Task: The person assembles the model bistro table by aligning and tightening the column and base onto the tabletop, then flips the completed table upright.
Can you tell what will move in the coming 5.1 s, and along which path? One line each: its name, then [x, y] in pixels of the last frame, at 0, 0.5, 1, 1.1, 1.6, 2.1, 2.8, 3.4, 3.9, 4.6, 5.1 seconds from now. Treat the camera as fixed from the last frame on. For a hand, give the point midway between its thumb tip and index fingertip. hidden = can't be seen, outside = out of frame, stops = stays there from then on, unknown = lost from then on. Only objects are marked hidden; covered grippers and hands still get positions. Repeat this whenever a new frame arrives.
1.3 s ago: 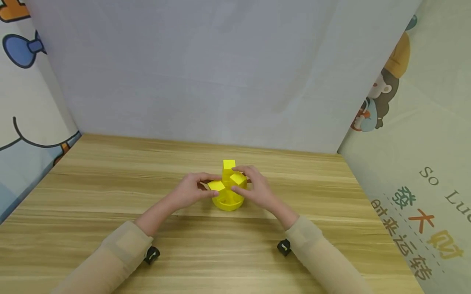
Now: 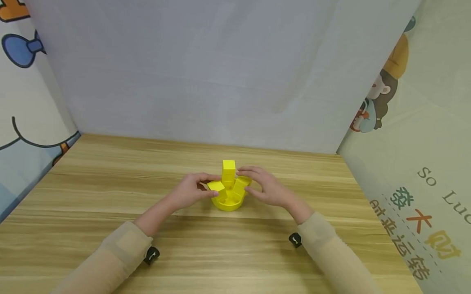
yellow round model tabletop with legs: [228, 198] [228, 198] [228, 198] [228, 198] [228, 198] [229, 199] [234, 187] [237, 188] [244, 183] [237, 185] [232, 183]
yellow block table leg: [240, 188] [245, 187] [245, 188] [245, 188] [244, 190] [245, 185] [251, 166] [252, 167] [259, 164] [250, 163] hidden
left hand: [218, 183] [218, 183] [218, 183] [217, 183] [218, 186] [220, 184] [226, 165] [228, 163] [224, 175] [227, 182] [222, 180]
right hand: [238, 179] [238, 183] [239, 185] [238, 185] [245, 179] [251, 188] [247, 187] [249, 186] [256, 183] [249, 176] [241, 181]

